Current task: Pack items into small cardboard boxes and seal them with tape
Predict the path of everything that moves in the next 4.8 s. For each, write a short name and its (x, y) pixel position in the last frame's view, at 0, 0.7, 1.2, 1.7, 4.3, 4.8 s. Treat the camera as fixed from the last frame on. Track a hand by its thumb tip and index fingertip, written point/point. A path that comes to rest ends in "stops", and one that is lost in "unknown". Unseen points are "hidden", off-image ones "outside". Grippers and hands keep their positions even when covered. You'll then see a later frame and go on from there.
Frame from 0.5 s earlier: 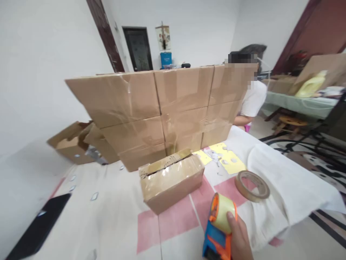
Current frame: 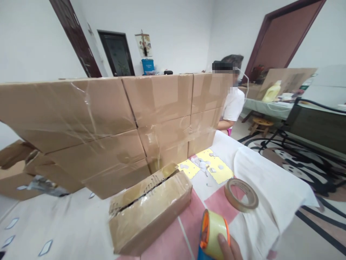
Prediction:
orange and blue tape dispenser: (216, 253) (217, 252) outside hidden outside (226, 220)

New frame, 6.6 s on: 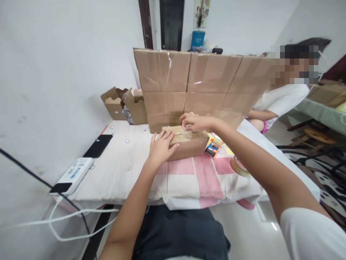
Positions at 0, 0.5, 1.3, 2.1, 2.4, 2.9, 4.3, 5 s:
small white label sticker: hidden hidden hidden hidden hidden (234, 136) (209, 150) (206, 149)
left hand: (178, 144)/(176, 134) (183, 147)/(183, 133) (184, 144)/(188, 138) (183, 147)/(185, 143) (185, 146)/(185, 143) (184, 146)/(184, 143) (178, 148)/(180, 145) (178, 149)/(177, 146)
right hand: (185, 131)/(185, 133) (182, 131)/(183, 133) (195, 121)/(196, 120) (247, 151)/(247, 151) (240, 141)/(237, 137) (235, 136)/(233, 138) (209, 144)/(209, 150) (206, 147)/(206, 153)

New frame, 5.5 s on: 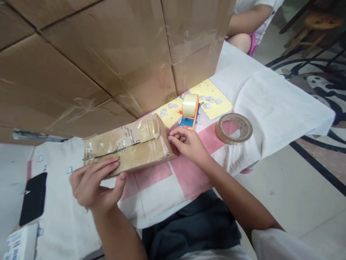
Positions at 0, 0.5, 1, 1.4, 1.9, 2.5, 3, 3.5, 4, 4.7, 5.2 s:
small taped cardboard box: (129, 147) (129, 147) (129, 147) (129, 147) (129, 147) (127, 158) (116, 179) (115, 183) (115, 181) (118, 180) (116, 177)
small white label sticker: (169, 137) (167, 135) (166, 134) hidden hidden hidden hidden (150, 190) (149, 193) (146, 197) (148, 194)
left hand: (124, 168)/(118, 166) (124, 166)/(116, 163) (124, 167)/(117, 163) (123, 168)/(117, 164) (123, 168)/(117, 164) (111, 177)/(113, 171) (152, 188)/(80, 236) (152, 191)/(89, 229) (150, 194)/(98, 210) (146, 197)/(111, 203) (147, 201)/(103, 205)
right hand: (169, 138)/(171, 138) (171, 140)/(165, 134) (171, 140)/(162, 132) (172, 136)/(165, 133) (169, 137)/(165, 137) (165, 154)/(161, 126) (153, 189)/(154, 171) (146, 196)/(155, 174) (148, 194)/(154, 176) (148, 196)/(152, 177) (150, 192)/(151, 171)

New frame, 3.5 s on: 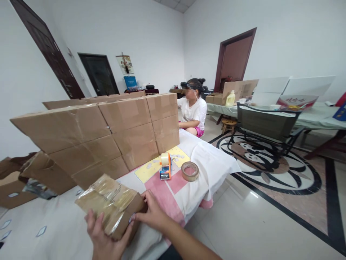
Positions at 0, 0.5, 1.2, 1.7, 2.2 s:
left hand: (134, 217)/(103, 214) (132, 219)/(100, 219) (129, 222)/(105, 220) (130, 224)/(102, 218) (129, 221)/(103, 218)

